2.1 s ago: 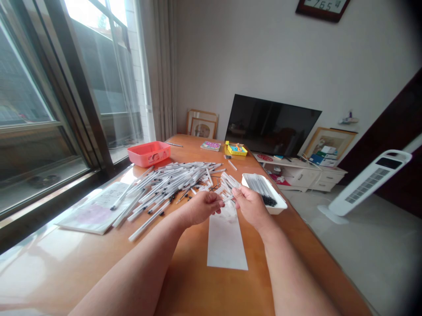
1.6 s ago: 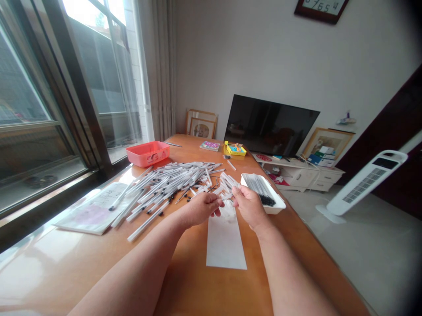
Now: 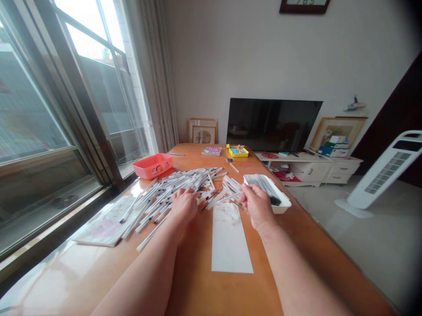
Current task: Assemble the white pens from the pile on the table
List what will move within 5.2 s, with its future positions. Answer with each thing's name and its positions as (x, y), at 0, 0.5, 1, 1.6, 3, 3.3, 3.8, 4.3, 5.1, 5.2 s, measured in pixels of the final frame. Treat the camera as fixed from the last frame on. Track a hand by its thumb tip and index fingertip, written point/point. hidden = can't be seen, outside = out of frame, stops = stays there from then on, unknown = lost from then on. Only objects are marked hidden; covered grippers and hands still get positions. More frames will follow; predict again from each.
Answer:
white pen barrel: (232, 197) (232, 196) (232, 196) (222, 193) (216, 200) (216, 200) (215, 200) (210, 197) (211, 194) (212, 193)
left hand: (196, 200)/(202, 199) (197, 199)/(199, 201) (197, 189)/(197, 189) (201, 189)/(201, 186) (206, 187)/(206, 187) (205, 187)/(205, 187) (206, 188)/(206, 187) (196, 185)/(195, 185) (199, 183)/(196, 184) (199, 183)/(197, 183)
right hand: (243, 184)/(242, 192) (243, 183)/(241, 190) (243, 183)/(242, 190) (230, 192)/(231, 193) (218, 204)/(213, 200) (218, 204)/(213, 200) (217, 205)/(211, 199) (230, 189)/(223, 198) (225, 197)/(225, 201) (226, 197)/(227, 198)

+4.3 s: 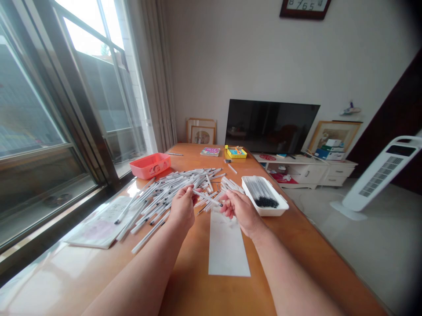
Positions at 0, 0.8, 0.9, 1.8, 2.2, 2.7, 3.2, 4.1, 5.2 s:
left hand: (194, 186)/(193, 186) (197, 184)/(195, 185) (198, 185)/(195, 185) (196, 184)/(190, 182) (194, 184)/(189, 183) (190, 183)/(186, 183) (202, 197)/(201, 195) (200, 205)/(201, 210) (207, 207)/(206, 209)
right hand: (228, 191)/(221, 199) (223, 199)/(224, 203) (225, 199)/(225, 201) (265, 189)/(264, 191) (260, 193)/(260, 196) (261, 191)/(261, 191) (233, 198)/(232, 201) (230, 195)/(229, 199) (252, 184)/(248, 187)

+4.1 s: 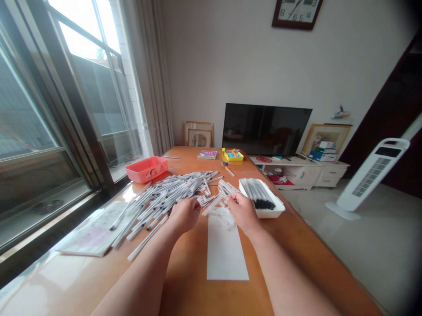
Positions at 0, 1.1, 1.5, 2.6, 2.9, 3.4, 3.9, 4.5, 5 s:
white pen barrel: (212, 205) (213, 203) (213, 201) (219, 200) (222, 200) (223, 200) (219, 202) (220, 200) (222, 204)
left hand: (198, 209)/(199, 214) (205, 211)/(204, 212) (201, 207)/(202, 210) (211, 207)/(210, 209) (212, 208)/(211, 210) (214, 208)/(214, 209) (216, 206)/(218, 204) (206, 203)/(209, 203) (210, 209)/(211, 214)
right hand: (228, 198)/(227, 202) (249, 186)/(246, 190) (252, 184)/(249, 188) (246, 186)/(247, 185) (240, 188)/(235, 189) (233, 193)/(230, 190) (226, 196)/(223, 194) (238, 207)/(236, 209) (237, 209)/(237, 212)

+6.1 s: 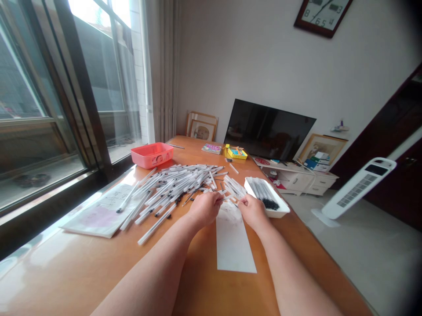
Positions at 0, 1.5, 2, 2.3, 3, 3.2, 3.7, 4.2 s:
left hand: (220, 202)/(222, 206) (223, 203)/(227, 206) (224, 203)/(228, 206) (223, 205)/(227, 208) (226, 206)/(230, 210) stops
right hand: (239, 203)/(240, 206) (241, 195)/(241, 195) (242, 195)/(241, 194) (241, 197)/(241, 198) (244, 193)/(248, 208) (248, 191)/(246, 204) (243, 194)/(248, 208) (244, 193)/(246, 204)

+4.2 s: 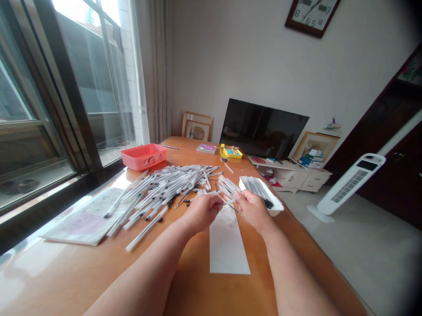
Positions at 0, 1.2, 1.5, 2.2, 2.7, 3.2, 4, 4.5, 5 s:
white pen barrel: (229, 202) (230, 203) (229, 204) (230, 202) (228, 202) (235, 198) (242, 193) (236, 192) (234, 194)
left hand: (219, 208)/(223, 210) (225, 209)/(223, 216) (224, 211)/(219, 214) (226, 209)/(222, 215) (226, 207)/(222, 214) (188, 186)/(189, 180) (215, 210)/(218, 210) (220, 198)/(217, 198) (224, 200)/(221, 201)
right hand: (236, 193)/(239, 205) (238, 192)/(240, 204) (236, 192)/(239, 205) (237, 191)/(240, 204) (232, 192)/(229, 200) (249, 185)/(246, 194) (260, 183)/(254, 189) (259, 182)/(253, 190) unknown

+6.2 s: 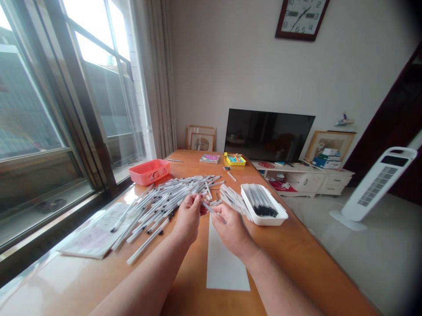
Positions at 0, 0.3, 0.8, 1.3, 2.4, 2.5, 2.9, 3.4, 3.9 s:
white pen barrel: (208, 207) (209, 207) (209, 208) (209, 204) (227, 198) (224, 199) (248, 187) hidden hidden
left hand: (203, 195)/(202, 198) (203, 194)/(202, 198) (202, 195)/(202, 197) (202, 197)/(201, 194) (216, 205)/(213, 203) (214, 203)/(212, 201) (210, 199)/(208, 197) (207, 198)/(204, 200) (204, 197)/(201, 198)
right hand: (214, 216)/(210, 214) (214, 216)/(210, 213) (213, 217)/(209, 213) (217, 210)/(217, 207) (231, 197)/(227, 199) (238, 194)/(235, 193) (267, 189)/(266, 190) (279, 200)/(277, 199) (278, 204)/(276, 201)

